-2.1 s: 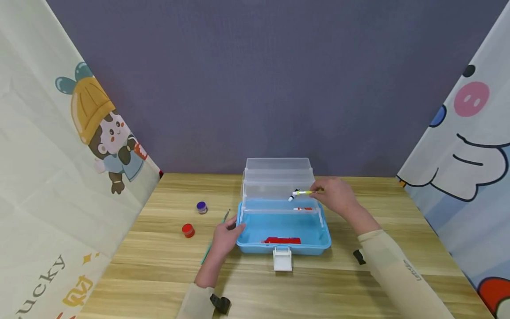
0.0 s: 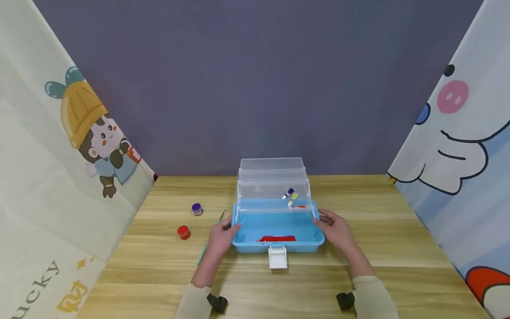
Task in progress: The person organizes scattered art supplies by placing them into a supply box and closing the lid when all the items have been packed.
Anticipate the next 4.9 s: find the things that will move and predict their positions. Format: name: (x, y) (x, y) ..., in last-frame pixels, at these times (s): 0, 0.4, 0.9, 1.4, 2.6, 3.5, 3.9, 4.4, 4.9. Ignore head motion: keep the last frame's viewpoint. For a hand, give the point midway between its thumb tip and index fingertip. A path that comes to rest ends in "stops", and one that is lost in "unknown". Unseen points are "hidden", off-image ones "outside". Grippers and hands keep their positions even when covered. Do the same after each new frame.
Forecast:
red paint jar: (184, 232) (184, 232) (184, 232) (184, 232) (184, 232) (183, 231) (183, 230) (183, 220) (192, 204)
left hand: (238, 221) (238, 221) (239, 221) (231, 220) (181, 230) (186, 233) (185, 232) (185, 222) (196, 206)

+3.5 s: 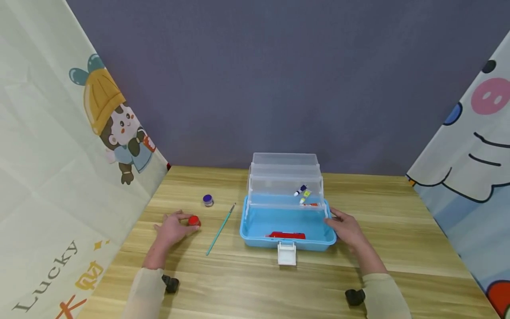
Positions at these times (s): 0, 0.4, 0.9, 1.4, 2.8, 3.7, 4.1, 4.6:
red paint jar: (194, 222) (194, 221) (194, 211) (203, 195) (232, 165) (256, 162) (257, 164) (258, 170)
left hand: (196, 223) (196, 222) (197, 212) (207, 198) (236, 168) (259, 164) (261, 166) (262, 168)

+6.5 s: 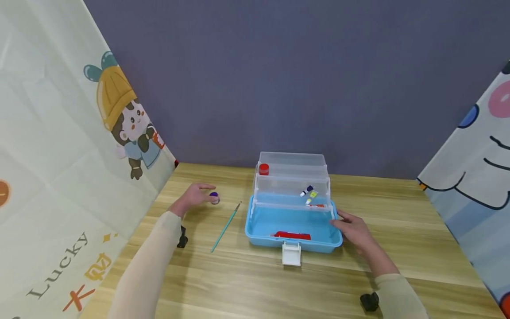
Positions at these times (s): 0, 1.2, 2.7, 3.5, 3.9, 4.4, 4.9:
purple paint jar: (214, 198) (214, 197) (236, 162) (258, 158) (270, 159) (276, 161) (275, 163)
left hand: (217, 194) (216, 199) (239, 164) (262, 160) (275, 160) (280, 162) (280, 164)

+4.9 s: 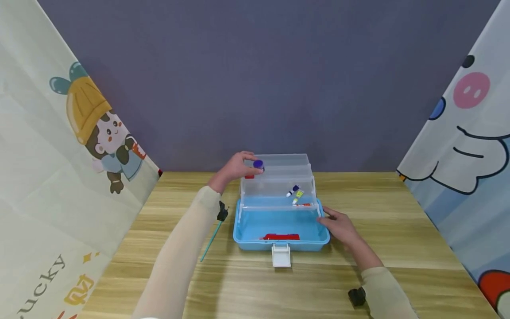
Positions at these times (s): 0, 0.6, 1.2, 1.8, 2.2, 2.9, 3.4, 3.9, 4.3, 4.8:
teal paintbrush: (215, 234) (215, 234) (215, 234) (215, 234) (215, 234) (214, 233) (213, 228) (204, 218) (199, 203) (206, 177)
left hand: (263, 166) (258, 164) (236, 175) (222, 206) (214, 225) (206, 248) (200, 245) (191, 228) (185, 211) (190, 183)

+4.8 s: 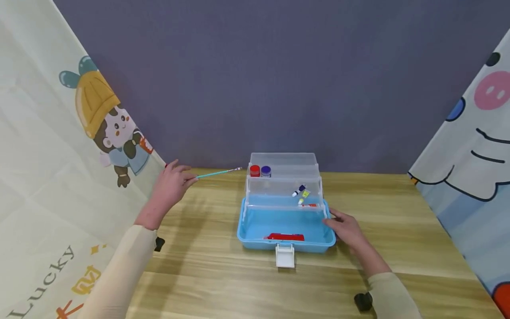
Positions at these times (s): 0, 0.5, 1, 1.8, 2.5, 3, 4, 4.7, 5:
teal paintbrush: (213, 175) (230, 158) (250, 152) (271, 158) (288, 150) (279, 171) stops
left hand: (197, 180) (217, 163) (237, 156) (263, 158) (278, 155) (277, 155) (253, 152) (240, 171) (242, 175)
right hand: (330, 217) (330, 216) (329, 216) (327, 224) (330, 214) (329, 217) (327, 224) (333, 201) (330, 193)

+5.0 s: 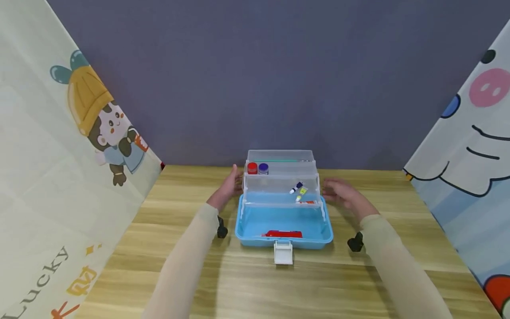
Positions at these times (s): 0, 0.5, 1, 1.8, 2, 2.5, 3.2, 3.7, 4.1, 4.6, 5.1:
left hand: (241, 169) (241, 170) (243, 170) (241, 159) (241, 156) (238, 155) (236, 162) (239, 167) (242, 173) (243, 175) (247, 181)
right hand: (328, 183) (317, 182) (319, 182) (324, 170) (325, 166) (328, 164) (334, 166) (335, 166) (336, 168) (335, 173) (334, 180)

